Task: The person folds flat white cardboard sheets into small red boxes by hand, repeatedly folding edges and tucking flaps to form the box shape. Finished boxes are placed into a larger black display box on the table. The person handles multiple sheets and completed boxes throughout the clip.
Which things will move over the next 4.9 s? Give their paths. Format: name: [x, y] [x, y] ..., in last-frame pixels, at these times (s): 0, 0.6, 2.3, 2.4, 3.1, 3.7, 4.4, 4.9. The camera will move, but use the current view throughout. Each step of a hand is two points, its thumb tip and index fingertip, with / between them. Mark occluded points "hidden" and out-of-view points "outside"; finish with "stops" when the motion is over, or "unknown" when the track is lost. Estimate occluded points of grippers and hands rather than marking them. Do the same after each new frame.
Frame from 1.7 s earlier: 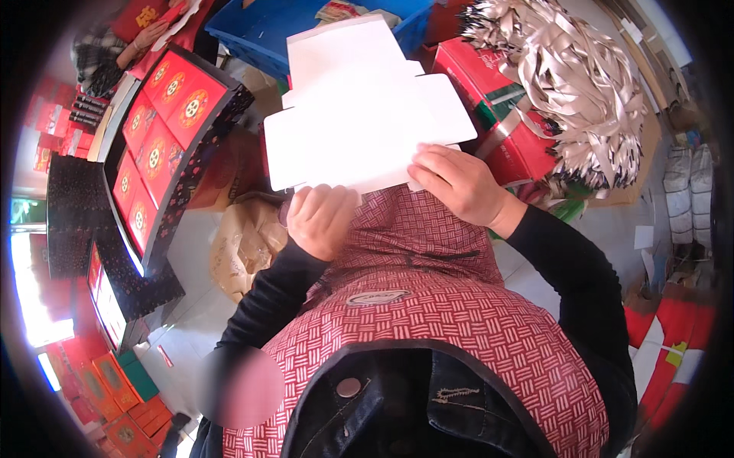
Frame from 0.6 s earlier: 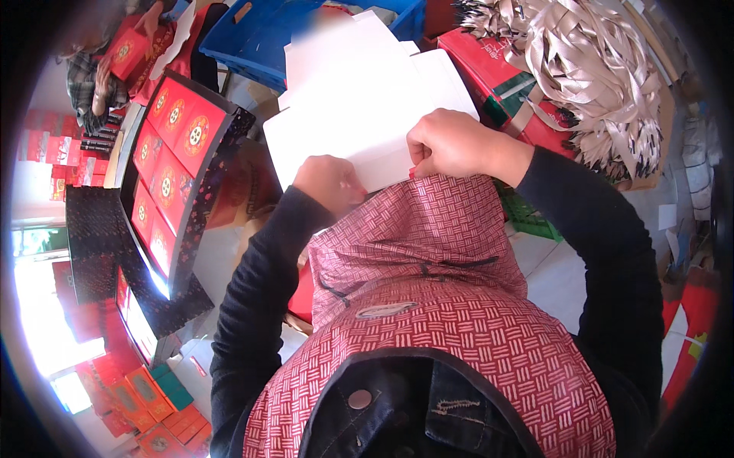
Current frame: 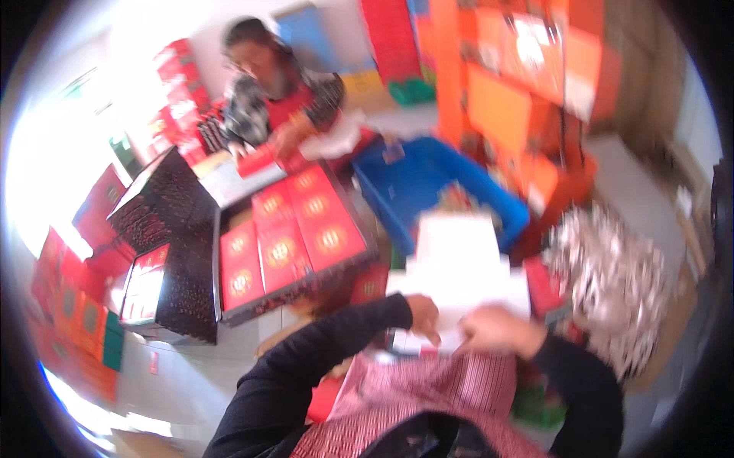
red and white cardboard box blank: [456, 286] [444, 310] [458, 281] [459, 281] [451, 300] [451, 314] [445, 317] [445, 311]
stack of flat white cardboard blanks: hidden hidden [464, 290] [465, 290] [459, 307] [464, 317] [458, 323] [456, 324]
left hand: [442, 333]/[428, 320] [299, 138]/[294, 140] [414, 315]/[411, 289] [414, 316]/[411, 289] [415, 321]/[413, 296] [420, 325]/[417, 298] [418, 326]/[416, 303] [412, 326]/[409, 304]
right hand: [460, 351]/[471, 336] [326, 425]/[321, 421] [477, 214]/[479, 204] [478, 212]/[479, 203] [471, 216]/[475, 210] [481, 228]/[485, 226] [472, 246]/[470, 231] [467, 245]/[469, 235]

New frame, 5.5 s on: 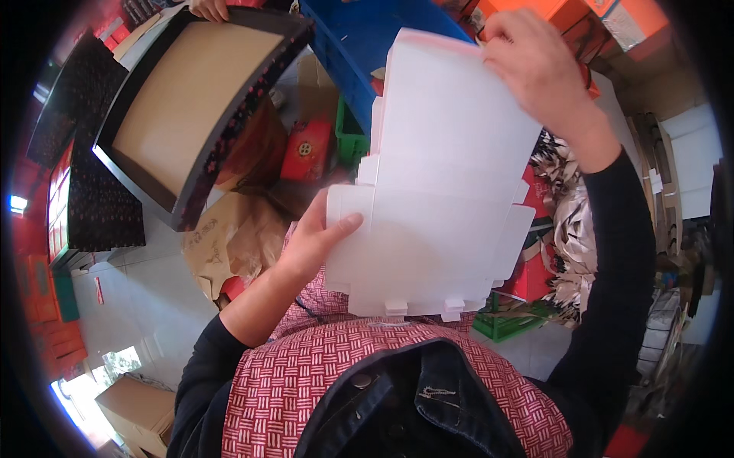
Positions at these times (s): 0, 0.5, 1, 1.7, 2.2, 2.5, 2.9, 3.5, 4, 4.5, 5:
red and white cardboard box blank: [436, 195] [437, 220] [444, 55] [439, 160] [407, 186] [464, 212] [434, 289] [423, 259] [414, 259] [407, 261] [403, 258]
stack of flat white cardboard blanks: [427, 229] [422, 166] stops
left hand: [355, 213]/[344, 182] [471, 54]/[480, 74] [235, 97]/[350, 72] [381, 89]/[395, 69] [320, 203]/[338, 191] [424, 213]/[429, 189] [398, 263]/[396, 253] [382, 243]/[386, 235] [383, 236]/[388, 231] [376, 226]/[384, 228] [375, 218]/[381, 224]
right hand: [494, 60]/[499, 58] [508, 117]/[501, 103] [581, 144]/[575, 124] [513, 92]/[513, 71] [469, 127]/[465, 121] [489, 152]/[482, 142] [442, 228]/[429, 244] [405, 212]/[406, 218] [404, 212]/[407, 219] [412, 219]/[400, 209] [420, 223]/[408, 211]

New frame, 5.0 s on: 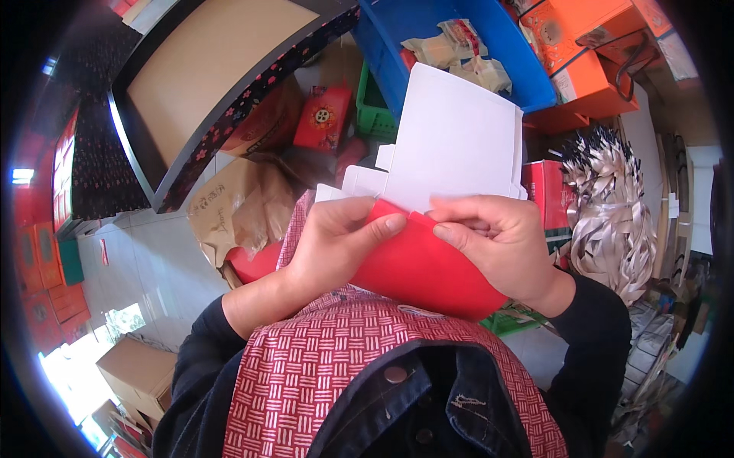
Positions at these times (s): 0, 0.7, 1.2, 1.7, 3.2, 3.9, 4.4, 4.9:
red and white cardboard box blank: [422, 263] [416, 267] [414, 270] [409, 265] [438, 142] [427, 137] [423, 135] [434, 143]
left hand: [397, 217]/[402, 220] [397, 223]/[399, 227] [397, 225]/[395, 231] [391, 221]/[395, 224] [443, 197]/[442, 172] [434, 194]/[435, 167] [434, 194]/[435, 169] [437, 194]/[441, 170]
right hand: [445, 229]/[434, 214] [434, 232]/[426, 227] [429, 236]/[427, 232] [435, 237]/[422, 220] [469, 219]/[480, 186] [469, 179]/[460, 168] [461, 178]/[451, 168] [471, 197]/[480, 174]

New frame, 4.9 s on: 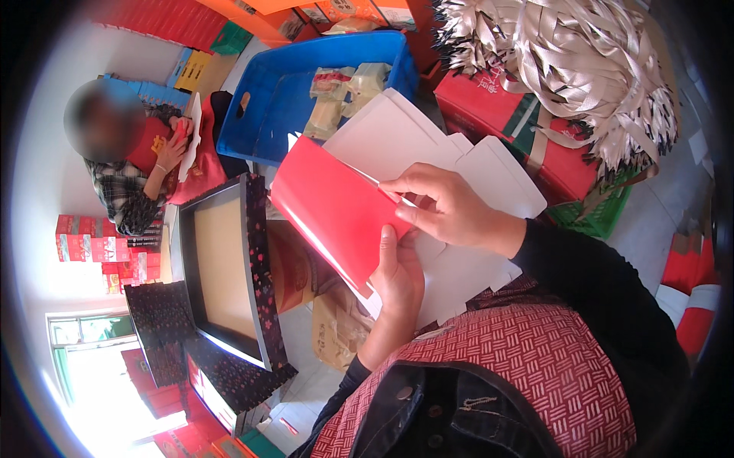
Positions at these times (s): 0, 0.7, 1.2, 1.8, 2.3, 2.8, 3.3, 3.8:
red and white cardboard box blank: [338, 208] [339, 209] [341, 211] [344, 212] [349, 210] [345, 213] [372, 195] [397, 232]
left hand: [385, 226]/[379, 205] [386, 226]/[376, 203] [385, 227]/[377, 203] [392, 227]/[387, 202] [401, 228]/[389, 205] [403, 231]/[384, 206] [417, 246]/[408, 211] [366, 231]/[311, 205]
right hand: [399, 204]/[385, 185] [408, 202]/[388, 183] [413, 205]/[396, 189] [413, 198]/[406, 193] [410, 197]/[395, 189] [408, 211]/[396, 193] [381, 188]/[372, 171] [412, 227]/[403, 195]

